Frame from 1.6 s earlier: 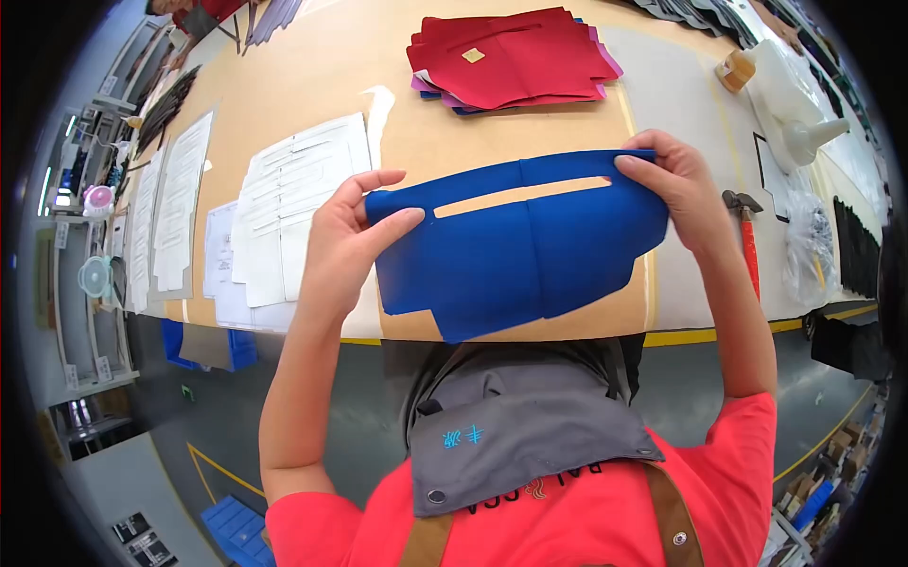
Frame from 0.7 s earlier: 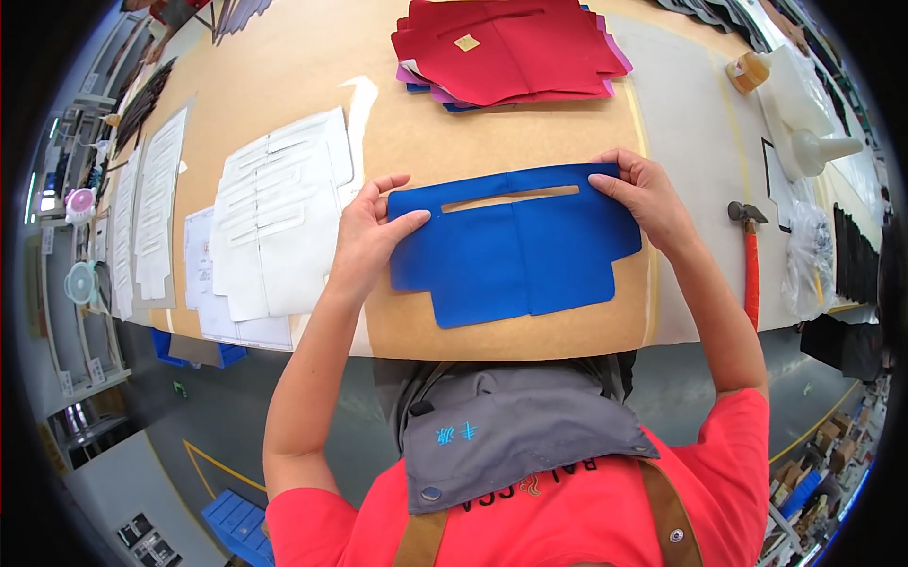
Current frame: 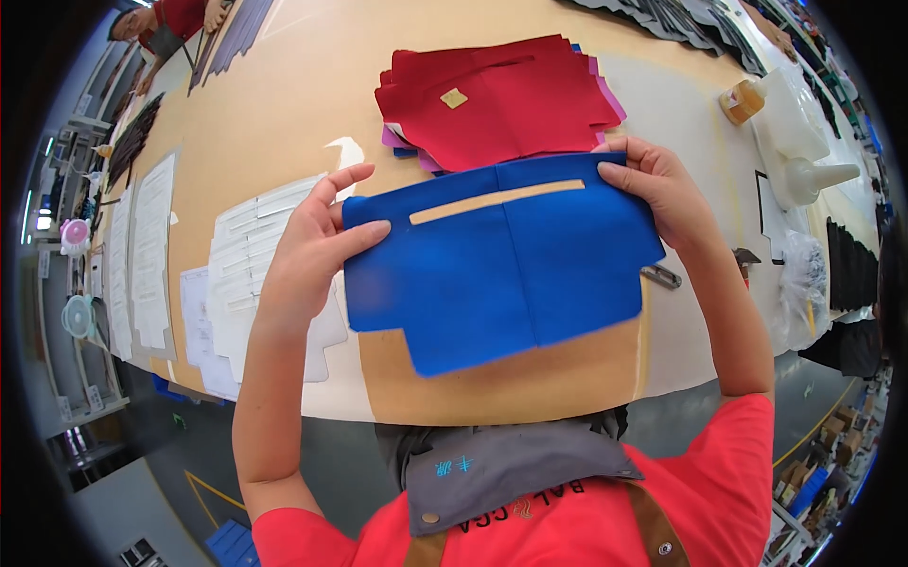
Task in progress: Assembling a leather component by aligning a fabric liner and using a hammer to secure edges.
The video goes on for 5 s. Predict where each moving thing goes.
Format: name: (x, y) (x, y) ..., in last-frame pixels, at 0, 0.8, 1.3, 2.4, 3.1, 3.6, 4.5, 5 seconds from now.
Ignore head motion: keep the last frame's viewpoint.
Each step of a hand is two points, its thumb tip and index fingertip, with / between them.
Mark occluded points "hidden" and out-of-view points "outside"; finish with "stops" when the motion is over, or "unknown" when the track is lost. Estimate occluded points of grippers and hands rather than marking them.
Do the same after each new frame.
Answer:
blue leather panel with slot: (505, 261) (499, 307) (497, 307) (476, 115) (492, 109) stops
white-backed leather panel with blue edge: (263, 315) (263, 315) (263, 315) (263, 315) (261, 339) (332, 345) (516, 353) (514, 349)
left hand: (387, 229)/(372, 174) (488, 278)/(484, 264) (489, 270)/(490, 262) outside outside (272, 285)/(265, 273) (463, 332)/(452, 287) (467, 337)/(450, 290)
right hand: (601, 164)/(589, 157) (520, 276)/(519, 262) (517, 270)/(519, 264) (440, 79)/(441, 61) (301, 298)/(282, 299) (412, 300)/(400, 288) (489, 277)/(490, 270) (482, 285)/(459, 272)

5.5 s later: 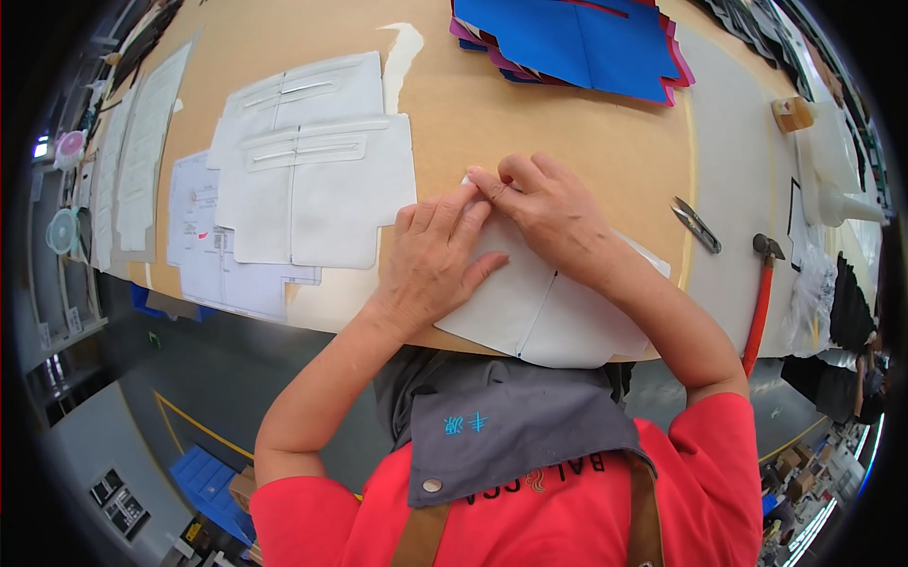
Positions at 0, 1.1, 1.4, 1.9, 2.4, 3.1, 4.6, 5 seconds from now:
white-backed leather panel with blue edge: (549, 283) (550, 265) (529, 274) (529, 275) (524, 275) (520, 272) (511, 273) (508, 270)
left hand: (496, 257)/(488, 198) (513, 234)/(501, 183) (512, 241)/(505, 192) (531, 253)/(526, 201) (545, 264)/(542, 210) (550, 273)/(552, 217) (593, 298)/(604, 255) (593, 299)/(611, 261)
right hand: (514, 207)/(486, 174) (546, 207)/(523, 186) (552, 217)/(524, 196) (566, 230)/(553, 207) (582, 246)/(562, 220) (594, 255)/(570, 228) (627, 278)/(620, 256) (637, 286)/(632, 268)

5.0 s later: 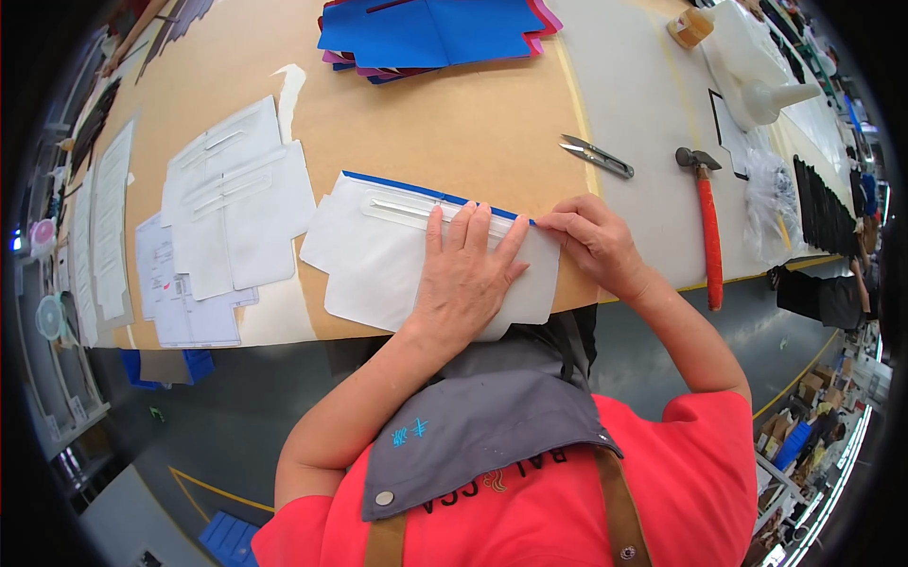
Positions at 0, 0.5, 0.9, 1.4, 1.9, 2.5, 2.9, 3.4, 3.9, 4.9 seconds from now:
white-backed leather panel with blue edge: (431, 258) (462, 244) (452, 238) (453, 224) (458, 234) (453, 227) (453, 225) (452, 227) (456, 221) (458, 219)
metal thread snips: (597, 156) (597, 156) (597, 156) (597, 156) (597, 156) (590, 151) (493, 136) (446, 167) (444, 220) (475, 200)
left hand: (514, 262)/(518, 217) (437, 191)/(432, 175) (422, 190)/(419, 182) (409, 194)/(410, 191) (407, 222)/(413, 223) (395, 217)/(397, 219) (397, 217)/(401, 218) (382, 223)/(393, 227) (392, 218)/(401, 216) (399, 218)/(405, 216)
right hand: (559, 236)/(544, 219) (519, 131)/(503, 116) (481, 178)/(465, 155) (461, 175)/(458, 161) (446, 227)/(465, 208) (601, 162)/(607, 140) (491, 149)/(477, 156) (442, 177)/(437, 186) (457, 235)/(449, 202) (460, 236)/(447, 211)

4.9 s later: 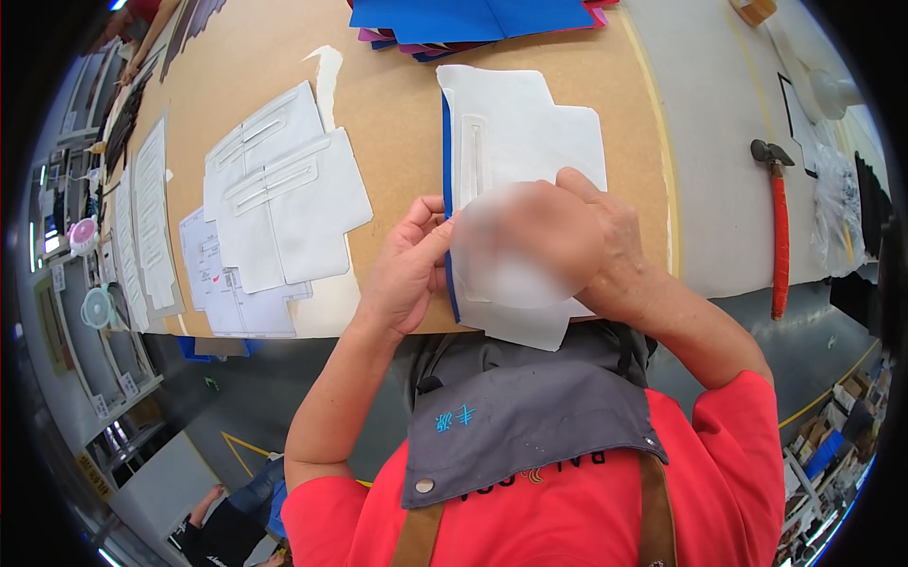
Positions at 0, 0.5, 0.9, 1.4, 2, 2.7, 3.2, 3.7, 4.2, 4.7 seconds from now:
white-backed leather panel with blue edge: (525, 210) (524, 210) (521, 215) (533, 204) (535, 203) (526, 222) (526, 224) (530, 228) (529, 229) (511, 218)
metal thread snips: (543, 192) (561, 181) (564, 202) (575, 147) (569, 152) (513, 208) (507, 209) (509, 214) (508, 215) (565, 207)
left hand: (461, 210)/(467, 205) (434, 211)/(448, 211) (425, 171)/(443, 180) (495, 130)/(491, 152) (448, 143)/(459, 155) (441, 181)/(456, 181) (454, 203)/(464, 197) (457, 207)/(469, 200) (456, 210)/(468, 200) (427, 181)/(437, 179)
right hand: (528, 230)/(513, 203) (516, 167)/(551, 206) (519, 191)/(552, 226) (542, 142)/(549, 180) (535, 150)/(544, 172) (535, 215)/(507, 214) (526, 215)/(508, 224) (529, 220)/(512, 229) (527, 221)/(513, 230) (527, 213)/(525, 204)

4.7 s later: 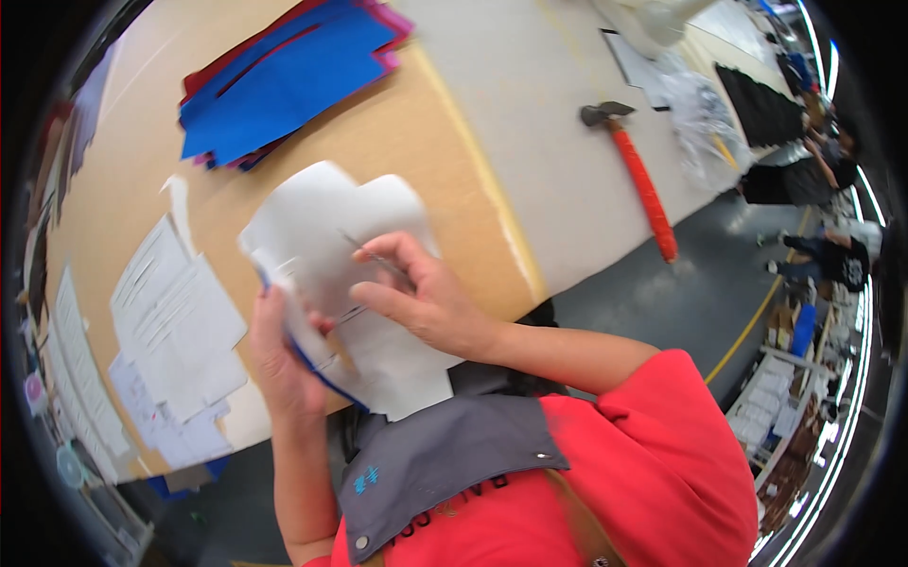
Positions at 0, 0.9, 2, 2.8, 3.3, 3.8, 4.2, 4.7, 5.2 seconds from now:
white-backed leather panel with blue edge: (355, 291) (367, 252) (388, 242) (390, 243) (389, 245) (389, 247) (369, 259) (370, 292) (382, 298)
metal thread snips: (386, 266) (335, 209) (398, 313) (399, 315) (401, 315) (402, 318) (489, 264) (450, 314) (347, 224)
left hand: (270, 289)/(282, 281) (317, 308)/(327, 295) (347, 314)/(361, 295) (353, 316)/(365, 297) (357, 321)/(366, 303) (360, 323)/(369, 309) (298, 252)/(307, 242) (277, 274)/(232, 242) (303, 293)/(267, 267)
right hand: (357, 285)/(358, 275) (298, 230)/(338, 259) (415, 312)/(416, 323) (415, 313)/(413, 322) (417, 315)/(416, 321) (417, 317)/(418, 324) (437, 285)/(443, 279) (431, 304)/(403, 294) (336, 240)/(343, 223)

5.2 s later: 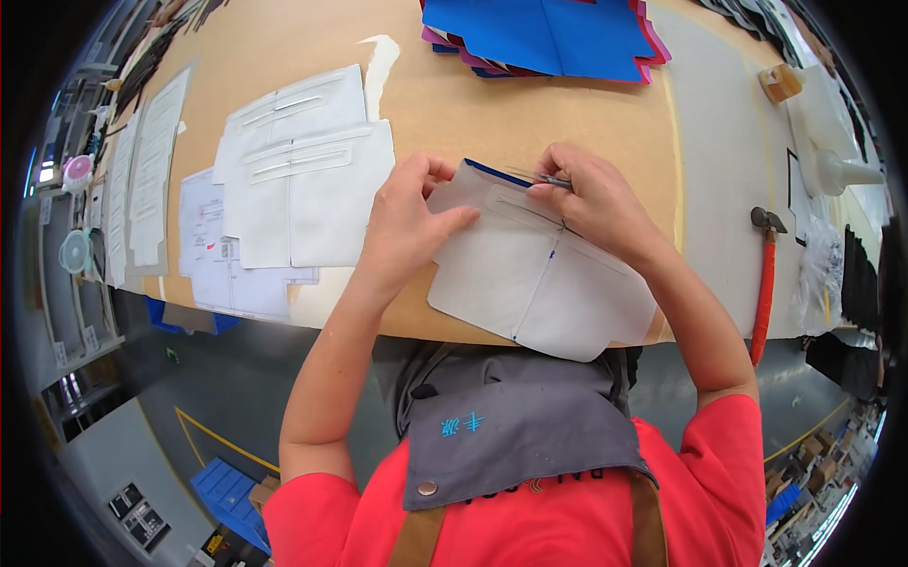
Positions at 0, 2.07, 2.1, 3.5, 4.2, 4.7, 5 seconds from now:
white-backed leather panel with blue edge: (546, 262) (565, 282) (564, 282) (573, 288) stops
metal thread snips: (553, 181) (575, 241) (574, 241) (559, 275) (556, 275) (556, 276) (612, 251)
left hand: (475, 214)/(450, 171) (528, 259)/(528, 239) (528, 259)/(527, 239) (528, 268)/(526, 252) (528, 274)/(526, 259) (532, 277)/(526, 258) (519, 262)/(513, 244)
right hand: (537, 189)/(548, 178) (570, 251)/(573, 236) (570, 251)/(573, 236) (581, 280)/(565, 287) (574, 279)/(557, 287) (573, 280)/(558, 289) (629, 260)/(614, 258)

